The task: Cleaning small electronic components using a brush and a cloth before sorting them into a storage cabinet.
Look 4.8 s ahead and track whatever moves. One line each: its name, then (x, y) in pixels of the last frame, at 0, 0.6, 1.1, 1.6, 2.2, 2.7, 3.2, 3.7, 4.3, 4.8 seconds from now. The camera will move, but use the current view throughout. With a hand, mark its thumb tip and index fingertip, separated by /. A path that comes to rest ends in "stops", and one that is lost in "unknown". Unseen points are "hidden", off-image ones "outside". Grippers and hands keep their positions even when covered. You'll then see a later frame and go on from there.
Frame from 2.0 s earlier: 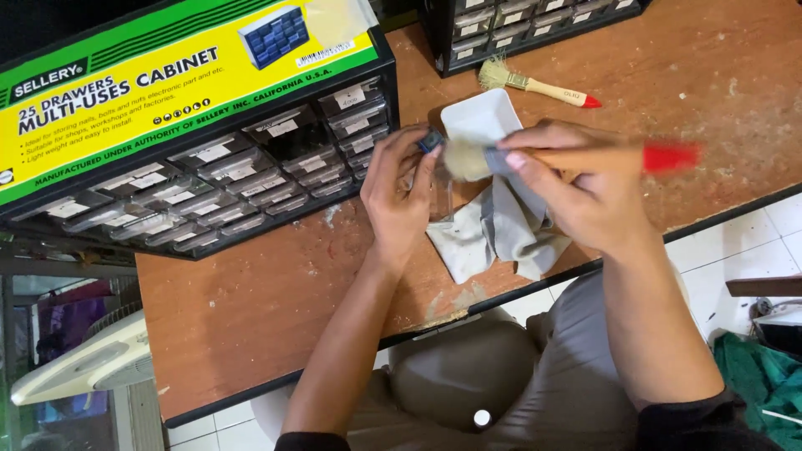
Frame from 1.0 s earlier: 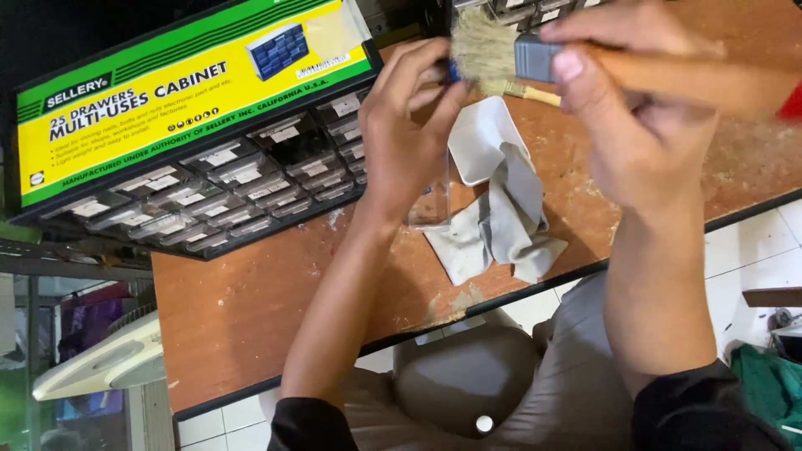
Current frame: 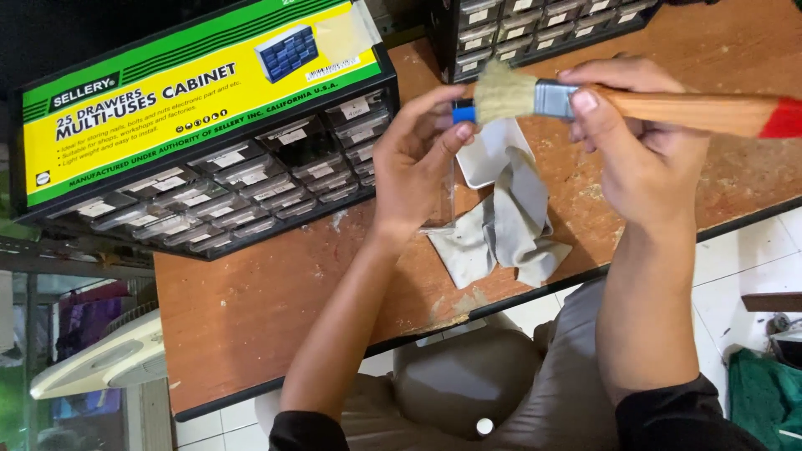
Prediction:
large paintbrush with orange red-tipped handle: (639, 106) (637, 138) (635, 153) (622, 140) (650, 107) (636, 115) (635, 113) (626, 124) (637, 116) (645, 128)
small blue and black electronic component: (464, 111) (462, 119) (469, 118) (463, 112) (472, 117) (473, 120) (477, 120) (468, 116) (471, 111) (474, 109)
left hand: (465, 133)/(455, 90) (461, 138)/(465, 106) (457, 132)/(463, 106) (453, 130)/(456, 105) (458, 132)/(461, 111) (459, 126)/(471, 99) (475, 137)/(476, 98) (452, 119)/(471, 102) (467, 128)/(465, 90) (473, 134)/(470, 94)
right hand: (583, 94)/(572, 76) (569, 145)/(556, 124) (559, 159)/(547, 136) (550, 132)/(541, 112) (607, 97)/(602, 73) (573, 114)/(560, 102) (577, 106)/(566, 90) (563, 124)/(549, 104) (577, 113)/(569, 89) (582, 123)/(568, 103)

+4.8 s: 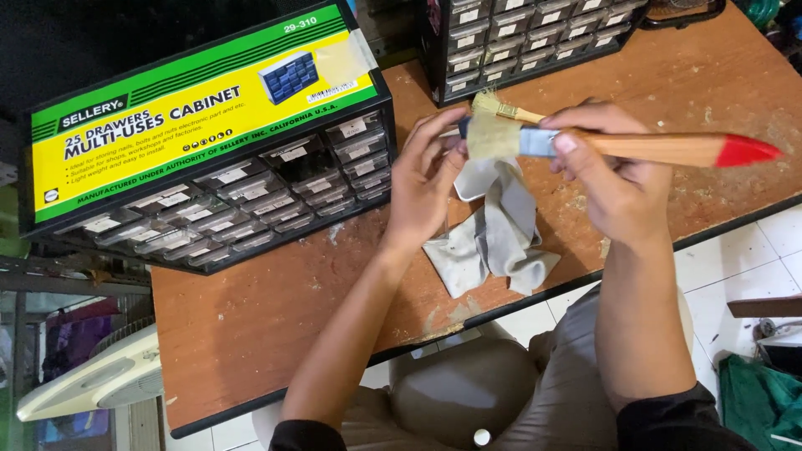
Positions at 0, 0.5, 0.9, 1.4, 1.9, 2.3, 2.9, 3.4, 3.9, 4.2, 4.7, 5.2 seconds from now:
large paintbrush with orange red-tipped handle: (620, 145) (565, 126) (567, 120) (601, 128) (611, 142) (612, 142) (598, 123) hidden hidden hidden hidden (579, 167)
small blue and black electronic component: (464, 128) (507, 217) (492, 187) (474, 150) (478, 151) (475, 148) (473, 146) (463, 147) (500, 171) (500, 167) (472, 146) (493, 153)
light grey cloth: (494, 239) (494, 239) (494, 239) (494, 239) (494, 239) (494, 239) (494, 239) (494, 239) (499, 226) (498, 223) (493, 198) (501, 206)
left hand: (463, 150)/(460, 114) (456, 158)/(456, 136) (507, 222)/(501, 213) (474, 171)/(477, 137) (478, 165)/(477, 139) (477, 165)/(474, 138) (476, 161)/(472, 137) (469, 160)/(464, 131) (492, 175)/(506, 157) (491, 176)/(505, 162) (464, 151)/(471, 132) (490, 170)/(488, 142)
right hand: (564, 140)/(550, 123) (551, 111)/(537, 109) (548, 105)/(536, 105) (559, 133)/(548, 131) (567, 134)/(560, 120) (564, 136)/(554, 125) (580, 120)/(579, 127) (513, 191)/(511, 157) (521, 158)/(526, 145) (516, 148)/(509, 137) (528, 145)/(529, 149) (515, 155)/(514, 145)

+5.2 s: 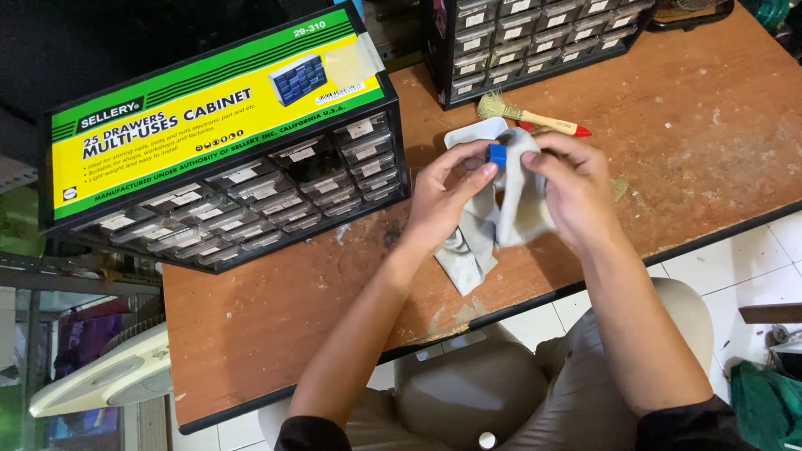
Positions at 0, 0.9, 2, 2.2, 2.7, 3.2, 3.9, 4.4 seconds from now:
light grey cloth: (504, 207) (490, 216) stops
right hand: (519, 157)/(518, 147) (514, 156)/(518, 144) (501, 158)/(502, 143) (504, 155)/(508, 138) (504, 146)/(504, 134) (508, 156)/(508, 142) stops

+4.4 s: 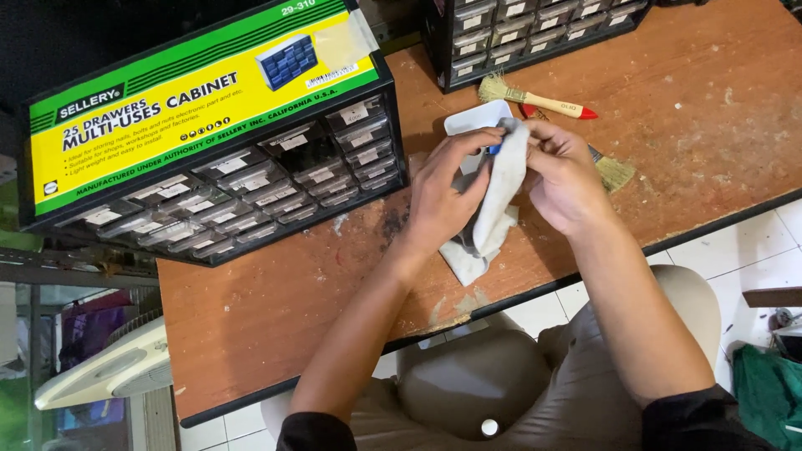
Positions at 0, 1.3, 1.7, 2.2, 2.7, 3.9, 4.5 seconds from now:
left hand: (489, 155)/(498, 139) (485, 155)/(484, 131) (491, 160)/(492, 134) (484, 156)/(473, 133) (486, 152)/(479, 132) stops
right hand: (508, 144)/(508, 132) (502, 145)/(499, 130) (503, 143)/(507, 130) (492, 147)/(499, 129) (492, 149)/(497, 135) (498, 140)/(497, 138) (499, 135)/(502, 123)

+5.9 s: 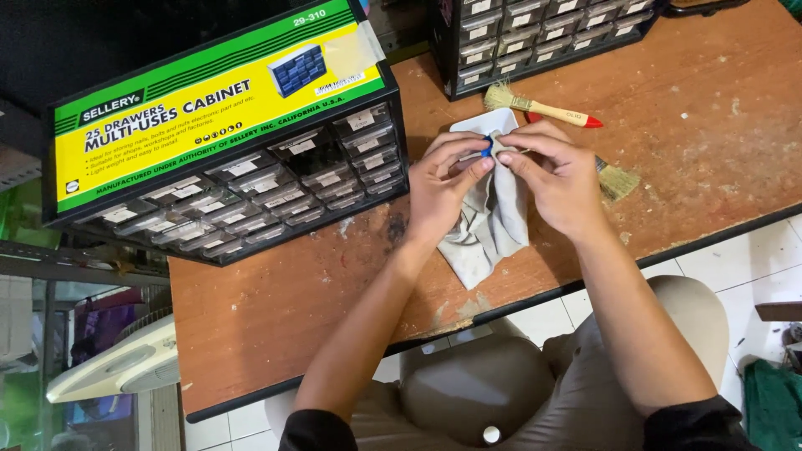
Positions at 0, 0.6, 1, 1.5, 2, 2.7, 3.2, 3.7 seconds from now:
left hand: (490, 157)/(487, 141) (486, 155)/(481, 141) (486, 156)/(483, 141) (488, 160)/(483, 147) (488, 157)/(480, 135) (487, 156)/(478, 124) (488, 157)/(488, 144) (495, 168)/(495, 154)
right hand: (501, 154)/(499, 143) (498, 150)/(498, 146) (497, 154)/(499, 149) (506, 156)/(509, 156) (503, 152)/(503, 149) (494, 151)/(498, 138) (489, 158)/(495, 147) (510, 158)/(513, 158)

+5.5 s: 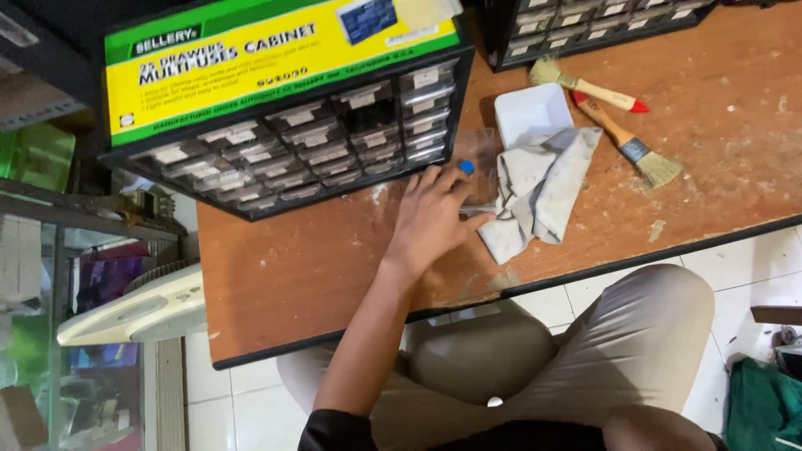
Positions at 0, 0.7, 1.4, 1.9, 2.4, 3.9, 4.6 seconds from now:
small blue and black electronic component: hidden hidden (431, 234) (409, 211) (399, 216) (383, 194) (380, 185)
clear plastic drawer for blue components: (474, 173) (463, 188) (428, 191) (407, 171) (395, 181) (383, 163) (379, 163)
left hand: (487, 220)/(472, 194) (448, 235)/(447, 230) (265, 231)/(256, 197) (255, 239)/(261, 233) (272, 220)/(258, 195) (314, 193)/(311, 140) (350, 212)/(353, 229)

